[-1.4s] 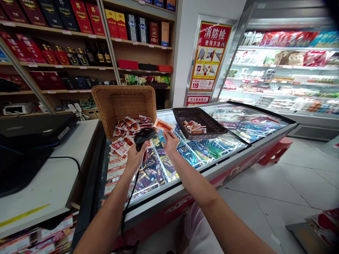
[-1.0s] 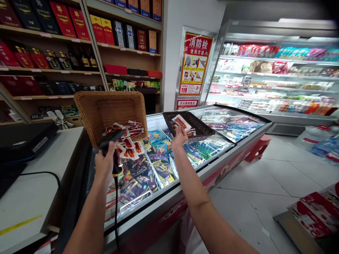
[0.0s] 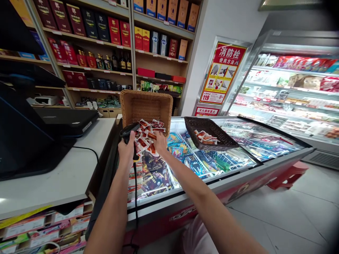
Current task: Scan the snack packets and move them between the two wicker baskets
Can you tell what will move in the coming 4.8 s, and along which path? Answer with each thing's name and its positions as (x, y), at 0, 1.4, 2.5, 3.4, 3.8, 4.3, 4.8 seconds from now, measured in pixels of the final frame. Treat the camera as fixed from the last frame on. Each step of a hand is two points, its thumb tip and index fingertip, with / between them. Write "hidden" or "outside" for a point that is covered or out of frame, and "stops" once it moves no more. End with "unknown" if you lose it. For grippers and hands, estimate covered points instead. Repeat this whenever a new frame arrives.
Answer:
black handheld barcode scanner: (128, 131) (138, 132) (152, 135) (143, 131) (127, 131) (133, 132) (150, 137)
red and white snack packet: (158, 145) (206, 131) hidden hidden hidden hidden hidden
red and white snack packet: hidden (164, 143) (169, 132) (207, 128) (218, 139) hidden hidden
red and white snack packet: hidden hidden hidden (156, 147) (156, 147) (156, 144) (168, 134)
left hand: (134, 131)/(134, 140) (145, 132)/(141, 141) (156, 139)/(152, 148) (148, 133)/(144, 142) (132, 129)/(131, 138) (139, 133)/(136, 143) (155, 141)/(148, 149)
right hand: (155, 139)/(154, 133) (203, 134)/(205, 132) (171, 137)/(172, 136) (206, 132)/(207, 131) (192, 133)/(192, 131) (156, 147)/(158, 145) (166, 138)/(166, 136)

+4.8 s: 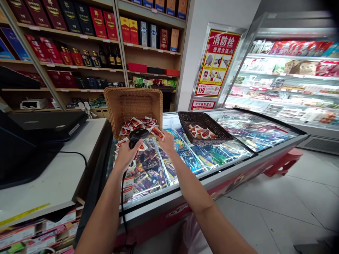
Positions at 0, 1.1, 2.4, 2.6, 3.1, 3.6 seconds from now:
black handheld barcode scanner: (137, 137) (105, 133) (140, 137) (140, 137) (142, 137) hidden
red and white snack packet: hidden hidden (161, 133) (162, 132) (163, 132) (177, 126)
left hand: (142, 141)/(137, 150) (111, 131)/(113, 141) (145, 142)/(140, 151) stops
right hand: (157, 137)/(158, 134) (191, 129)/(195, 125) (170, 133)/(170, 136) (171, 133)/(171, 135) (171, 133)/(171, 135) (185, 127)/(183, 128)

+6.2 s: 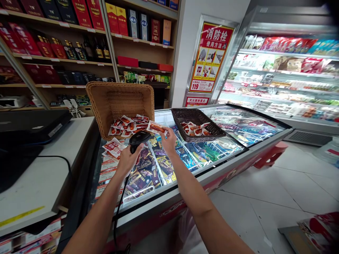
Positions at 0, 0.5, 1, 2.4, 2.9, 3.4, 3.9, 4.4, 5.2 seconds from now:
black handheld barcode scanner: (138, 139) (112, 139) (83, 139) (132, 144) (131, 143) (100, 139) (76, 142) (115, 142) (103, 140)
red and white snack packet: hidden hidden (111, 150) (152, 134) (151, 134) (185, 124) hidden hidden hidden
red and white snack packet: hidden hidden hidden hidden hidden hidden (117, 147) (152, 139) (154, 135)
right hand: (160, 131)/(161, 129) (172, 128)/(177, 123) (109, 155)/(113, 147) (159, 131)/(157, 138) (158, 132)/(156, 138) (181, 121)/(180, 122) (119, 148)/(123, 147) (158, 136)/(158, 138) (161, 133)/(161, 137)

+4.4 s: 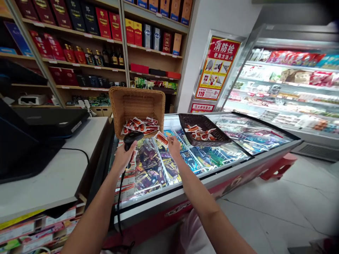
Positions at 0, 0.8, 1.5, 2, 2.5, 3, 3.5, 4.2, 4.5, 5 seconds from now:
black handheld barcode scanner: (132, 138) (123, 136) (113, 134) (97, 137) (139, 140) (141, 140) (141, 140) (139, 139) (138, 139) (135, 140)
red and white snack packet: hidden hidden (130, 152) (122, 154) (160, 138) (162, 135) (162, 135) hidden hidden hidden
right hand: (168, 136)/(168, 139) (171, 134)/(171, 138) (180, 132)/(182, 129) (129, 154)/(132, 151) (162, 139)/(163, 138) (162, 137)/(163, 136) (163, 137)/(164, 134) (187, 122)/(188, 120) (182, 127)/(181, 126) (198, 140)/(195, 137)

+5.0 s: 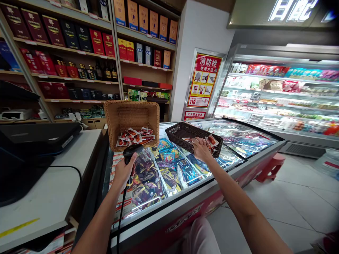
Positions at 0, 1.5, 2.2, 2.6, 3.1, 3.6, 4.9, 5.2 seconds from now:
black handheld barcode scanner: (131, 152) (128, 151) (134, 150) (137, 151) (139, 152) (138, 151) (114, 150) (116, 151)
red and white snack packet: hidden (147, 141) (158, 143) (159, 144) (158, 145) (158, 145) hidden hidden
left hand: (137, 154)/(134, 165) (133, 152)/(131, 164) (139, 155)/(135, 165) (142, 156)/(136, 169) (145, 158)/(137, 170) (144, 157)/(136, 168) (119, 152)/(121, 162) (124, 151)/(122, 160)
right hand: (194, 148)/(190, 145) (144, 142)/(143, 147) (161, 147)/(161, 148) (162, 147)/(162, 148) (161, 148)/(162, 148) (161, 148)/(163, 148) (139, 134)/(140, 136) (147, 133)/(146, 133)

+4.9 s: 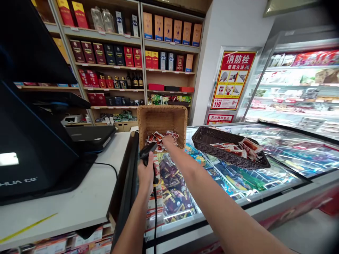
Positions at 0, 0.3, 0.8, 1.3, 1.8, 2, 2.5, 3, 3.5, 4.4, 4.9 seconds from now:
black handheld barcode scanner: (147, 151) (149, 152) (169, 157) (170, 156) (168, 155) (155, 152) (145, 152) (155, 154) (165, 155) (170, 157) (156, 154)
red and white snack packet: hidden (168, 135) (190, 147) (187, 149) (224, 142) (224, 142) hidden hidden hidden hidden hidden
red and white snack packet: hidden hidden hidden hidden hidden hidden hidden (180, 151) (183, 151) (185, 149) (177, 158)
left hand: (152, 153)/(152, 163) (157, 153)/(154, 162) (175, 161)/(169, 171) (176, 161)/(169, 174) (173, 159)/(168, 171) (162, 154)/(158, 163) (150, 153)/(151, 163) unknown
right hand: (165, 137)/(166, 138) (174, 136)/(172, 136) (200, 150)/(198, 153) (197, 150)/(195, 152) (217, 145)/(215, 145) (194, 148)/(194, 147) (165, 144)/(165, 145) (187, 155)/(187, 159) (193, 154)/(189, 157) (195, 154)/(190, 156) (187, 158)/(188, 164)

